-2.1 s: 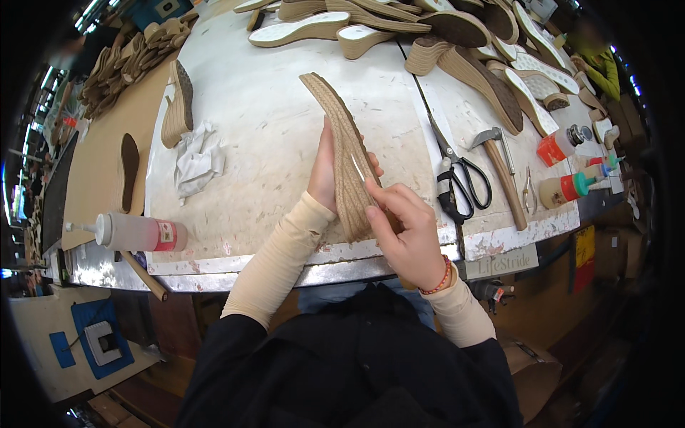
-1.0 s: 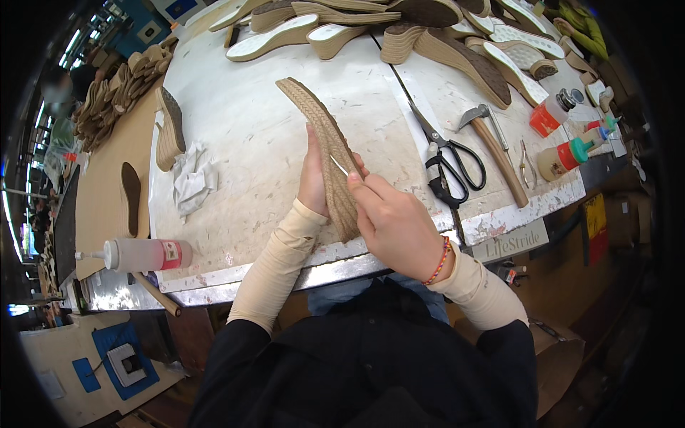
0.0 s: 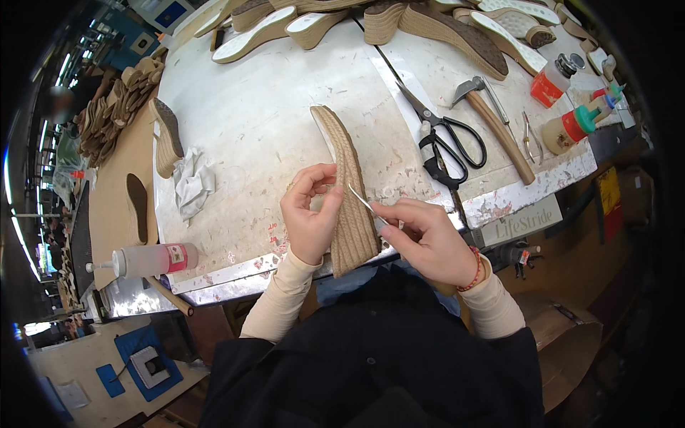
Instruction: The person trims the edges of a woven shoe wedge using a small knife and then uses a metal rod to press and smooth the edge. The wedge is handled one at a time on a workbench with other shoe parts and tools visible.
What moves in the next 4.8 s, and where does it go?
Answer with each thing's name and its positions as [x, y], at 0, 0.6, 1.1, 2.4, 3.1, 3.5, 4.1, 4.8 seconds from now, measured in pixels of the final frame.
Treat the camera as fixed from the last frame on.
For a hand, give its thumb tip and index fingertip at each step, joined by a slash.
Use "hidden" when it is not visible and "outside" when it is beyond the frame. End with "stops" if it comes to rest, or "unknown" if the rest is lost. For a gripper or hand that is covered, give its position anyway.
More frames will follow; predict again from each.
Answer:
wooden-handled awl knife: [390, 225] [384, 209] [396, 213] [387, 235] [384, 233] [383, 248] [394, 208] [387, 200]
left hand: [336, 190]/[331, 166] [337, 187]/[336, 164] [339, 189]/[336, 167] [335, 185]/[334, 165] [336, 185]/[335, 165] [335, 181]/[334, 163] [342, 170]/[338, 167] [349, 164]/[342, 167]
right hand: [388, 232]/[377, 214] [393, 225]/[382, 210] [389, 216]/[373, 201] [378, 234]/[367, 212] [374, 234]/[362, 209] [376, 252]/[366, 226] [381, 207]/[372, 183] [382, 204]/[370, 181]

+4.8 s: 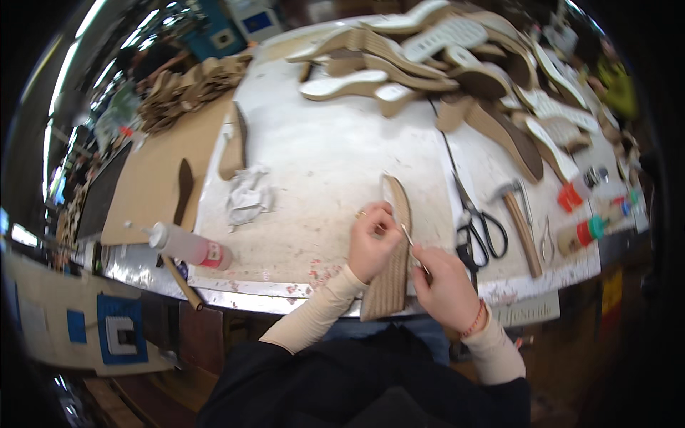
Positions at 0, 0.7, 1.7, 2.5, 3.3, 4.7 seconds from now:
woven jute wedge sole: [396, 251] [401, 250] [390, 169] [381, 181] [377, 170] [345, 189]
wooden-handled awl knife: [423, 267] [450, 266] [454, 274] [458, 242] hidden [415, 252]
left hand: [398, 229]/[391, 230] [410, 218]/[399, 225] [393, 168]/[395, 133] [352, 144]/[386, 143] [337, 134]/[378, 132] [299, 160]/[354, 159]
right hand: [418, 269]/[414, 249] [446, 255]/[446, 235] [454, 255]/[452, 247] [462, 223]/[463, 230] [433, 215]/[458, 192] [410, 260]/[409, 238]

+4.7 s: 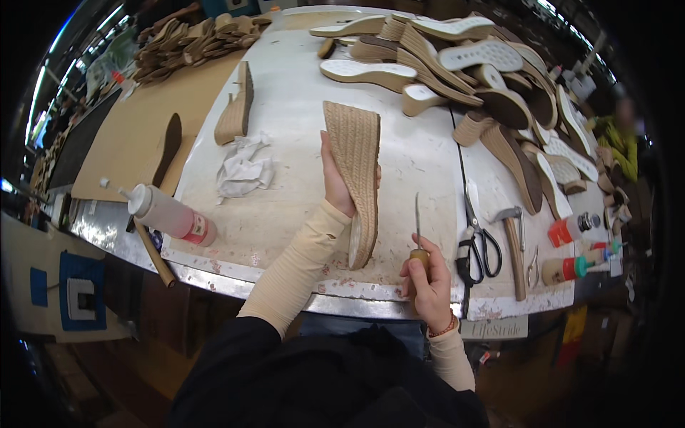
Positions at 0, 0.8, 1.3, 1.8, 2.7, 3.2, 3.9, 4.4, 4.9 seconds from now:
woven jute wedge sole: [359, 177] [375, 181] [374, 185] [369, 184] [370, 188] [372, 190] [376, 190] [378, 189] [524, 213]
wooden-handled awl knife: [418, 255] [395, 267] [405, 264] [402, 270] [394, 248] [405, 248] [404, 253] [409, 263] [487, 304]
left hand: [315, 136]/[372, 148] [329, 136]/[392, 156] [324, 140]/[387, 155] [324, 138]/[382, 154] [331, 138]/[391, 164] [335, 140]/[392, 166] [344, 141]/[397, 166] [342, 142]/[392, 158] [370, 155]/[396, 157]
right hand: [413, 262]/[413, 239] [388, 275]/[390, 240] [400, 275]/[396, 232] [395, 279]/[397, 237] [386, 256]/[386, 221] [398, 255]/[398, 218] [397, 261]/[396, 226] [384, 274]/[410, 249] [493, 284]/[509, 270]

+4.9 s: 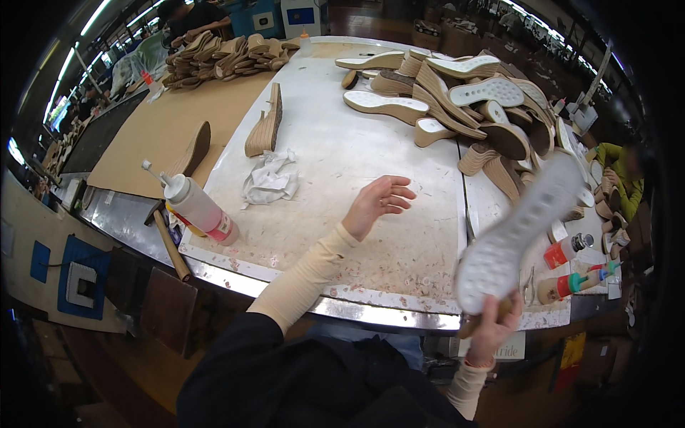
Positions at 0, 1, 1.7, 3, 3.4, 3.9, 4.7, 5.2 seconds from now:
wooden-handled awl knife: [484, 317] [534, 410] [397, 271] [396, 275] [407, 277] [414, 279] [400, 319] [389, 334]
second woven jute wedge sole: hidden hidden hidden [118, 89] [395, 222] [403, 238] [386, 226] [390, 237]
left hand: [385, 179]/[407, 184] [338, 211]/[343, 201] [130, 184]/[131, 182] [156, 181]/[84, 152] [381, 267]/[369, 200] [437, 207]/[429, 176] [392, 174]/[379, 159] [399, 183]/[391, 171]
right hand: [489, 297]/[505, 285] [550, 401]/[551, 404] [379, 276]/[389, 257] [379, 278]/[388, 261] [390, 277]/[402, 261] [397, 276]/[410, 262] [391, 323]/[399, 296] [380, 341]/[387, 315]

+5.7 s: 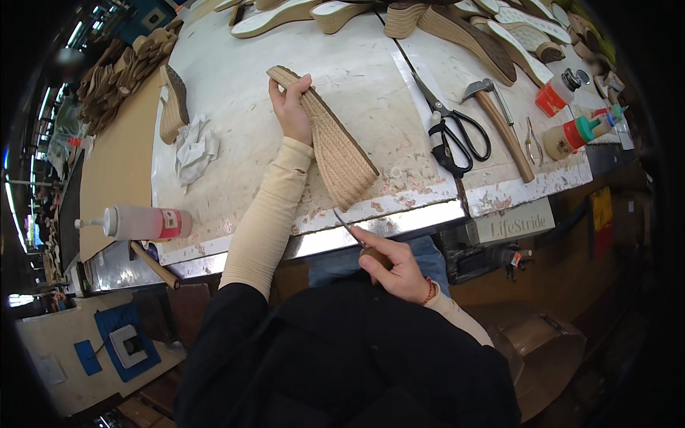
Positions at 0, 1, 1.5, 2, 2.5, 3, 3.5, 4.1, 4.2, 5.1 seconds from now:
wooden-handled awl knife: [367, 250] [384, 242] [375, 248] [387, 245] [373, 229] [363, 213] [358, 204] [379, 191] [377, 190] [389, 125]
second woven jute wedge sole: [332, 139] [336, 139] [330, 139] [332, 135] [313, 128] [313, 129] [322, 137] [338, 157] stops
left hand: [301, 79]/[293, 76] [311, 77]/[289, 67] [297, 78]/[288, 75] [299, 77]/[280, 69] [288, 77]/[233, 64] [287, 79]/[232, 69] [306, 84]/[264, 69] [326, 153]/[319, 121] [329, 153]/[325, 126] [330, 143]/[321, 133]
right hand: [364, 262]/[356, 232] [379, 252]/[372, 219] [366, 257]/[364, 227] [381, 256]/[374, 220] [366, 237]/[358, 204] [361, 220]/[350, 186] [360, 212]/[347, 179] [377, 199]/[366, 171] [373, 198]/[363, 170] [388, 154]/[390, 108]

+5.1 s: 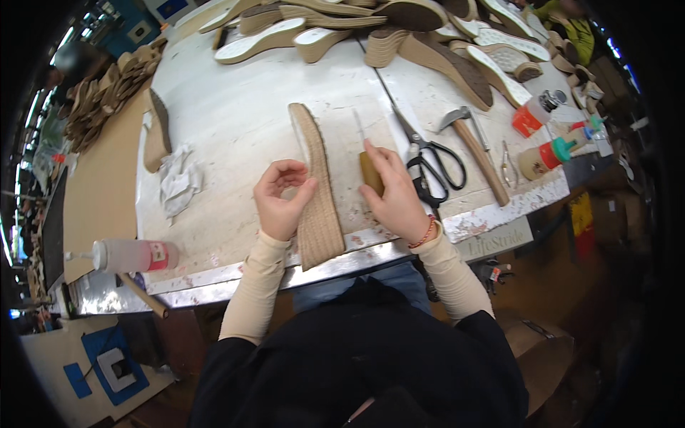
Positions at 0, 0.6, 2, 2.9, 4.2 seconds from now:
wooden-handled awl knife: [368, 163] [395, 201] [395, 201] [395, 201] hidden
metal rod tool: [479, 131] [479, 131] [384, 151] [396, 143] [390, 167]
right hand: [368, 186]/[369, 141] [496, 151]/[497, 139] [335, 171]/[342, 161] [337, 153]/[344, 137] [337, 178]/[351, 167]

